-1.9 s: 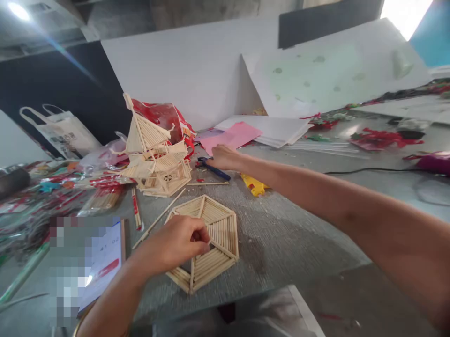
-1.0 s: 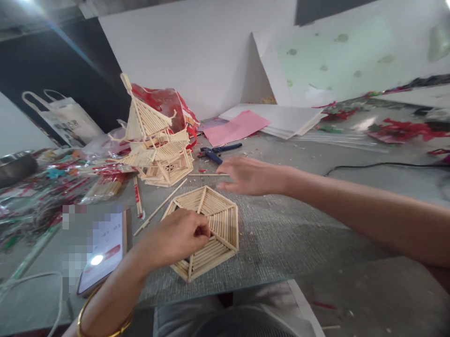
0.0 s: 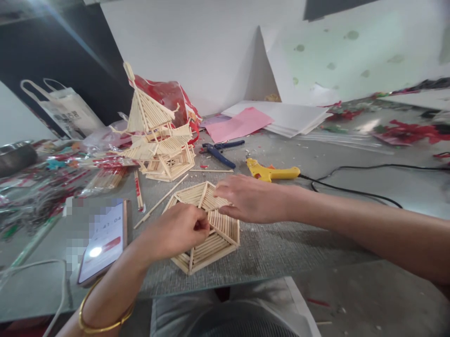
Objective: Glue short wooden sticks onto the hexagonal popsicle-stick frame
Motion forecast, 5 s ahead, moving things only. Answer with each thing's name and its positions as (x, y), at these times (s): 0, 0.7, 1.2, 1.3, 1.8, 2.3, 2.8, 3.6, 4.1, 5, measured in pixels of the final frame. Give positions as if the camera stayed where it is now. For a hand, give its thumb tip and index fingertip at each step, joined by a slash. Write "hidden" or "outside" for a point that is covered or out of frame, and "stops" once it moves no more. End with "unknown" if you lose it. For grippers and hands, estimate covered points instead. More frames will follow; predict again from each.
blue-handled cutting pliers: (217, 151) (217, 151) (218, 150) (218, 148) (241, 131) (236, 162) (228, 166) (228, 165) (221, 159) (211, 138)
short wooden stick: hidden hidden (189, 182) (185, 181) (178, 167) (196, 148) (193, 154) (192, 154) (188, 150) (189, 180)
left hand: (203, 231)/(205, 238) (209, 225)/(208, 231) (189, 181)/(190, 174) (185, 180)/(184, 173) (177, 169)/(176, 166) (190, 160)/(187, 152) (192, 165)/(190, 157) (189, 168)/(190, 159) (189, 164)/(189, 154) (191, 177)/(187, 172)
right hand: (222, 210)/(218, 207) (227, 163)/(230, 160) (219, 151)/(222, 148) (220, 154)/(224, 149) (247, 155)/(245, 156) (245, 187)/(239, 179) (242, 192)/(234, 182) (240, 192)/(235, 186) (235, 186)/(233, 182) (209, 146)/(213, 144)

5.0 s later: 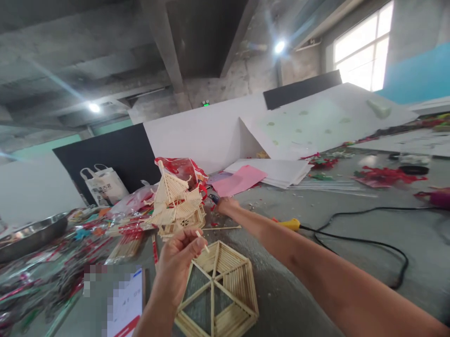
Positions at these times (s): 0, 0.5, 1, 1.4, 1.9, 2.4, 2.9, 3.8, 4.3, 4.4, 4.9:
blue-handled cutting pliers: (216, 199) (223, 208) stops
yellow hot glue gun: (288, 225) (288, 225) (262, 225) (235, 231) (230, 251) (227, 252) (231, 251) (231, 256) (229, 256) (234, 250) (246, 230)
short wooden stick: (202, 242) (208, 239) (209, 235) (210, 234) (211, 237) (212, 237) (209, 235) (205, 235) (205, 235) (205, 237) (221, 287)
left hand: (204, 238)/(200, 234) (214, 242)/(210, 244) (213, 236)/(211, 234) (212, 238)/(210, 237) (214, 240)/(212, 239) (213, 241)/(214, 241) (212, 239)/(208, 239) (206, 232)/(203, 239) (206, 233)/(204, 240) (204, 234)/(203, 240) (222, 290)/(221, 291)

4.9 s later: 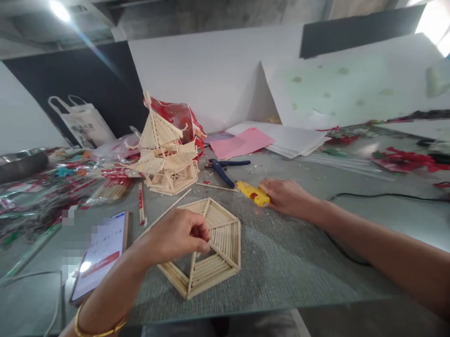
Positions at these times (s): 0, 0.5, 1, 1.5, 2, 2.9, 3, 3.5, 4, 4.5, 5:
left hand: (209, 247)/(208, 247) (206, 254)/(207, 260) (201, 251)/(203, 260) (197, 249)/(199, 263) (203, 248)/(202, 260) (203, 249)/(203, 258) (203, 249)/(203, 258) (200, 251)/(203, 260) (201, 248)/(202, 258) (202, 251)/(206, 259) (203, 249)/(207, 259)
right hand: (260, 199)/(264, 196) (260, 200)/(265, 198) (260, 201)/(265, 198) (260, 201)/(264, 198) (261, 202)/(263, 198) (262, 204)/(263, 198) (262, 203)/(263, 199) (262, 204)/(262, 199) (261, 211)/(248, 202) (236, 271)/(228, 266) (233, 271)/(228, 268)

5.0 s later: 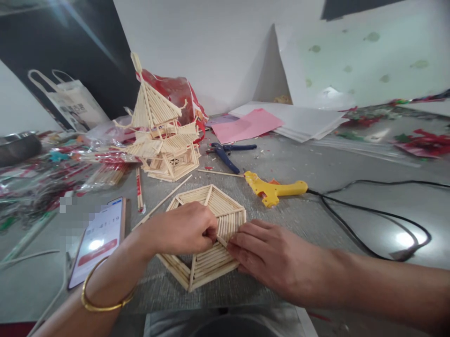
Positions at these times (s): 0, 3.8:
long thin wooden stick: (220, 173) (215, 152)
left hand: (206, 240)/(211, 250) (138, 154)/(143, 152)
right hand: (241, 264)/(234, 260) (224, 157)/(221, 158)

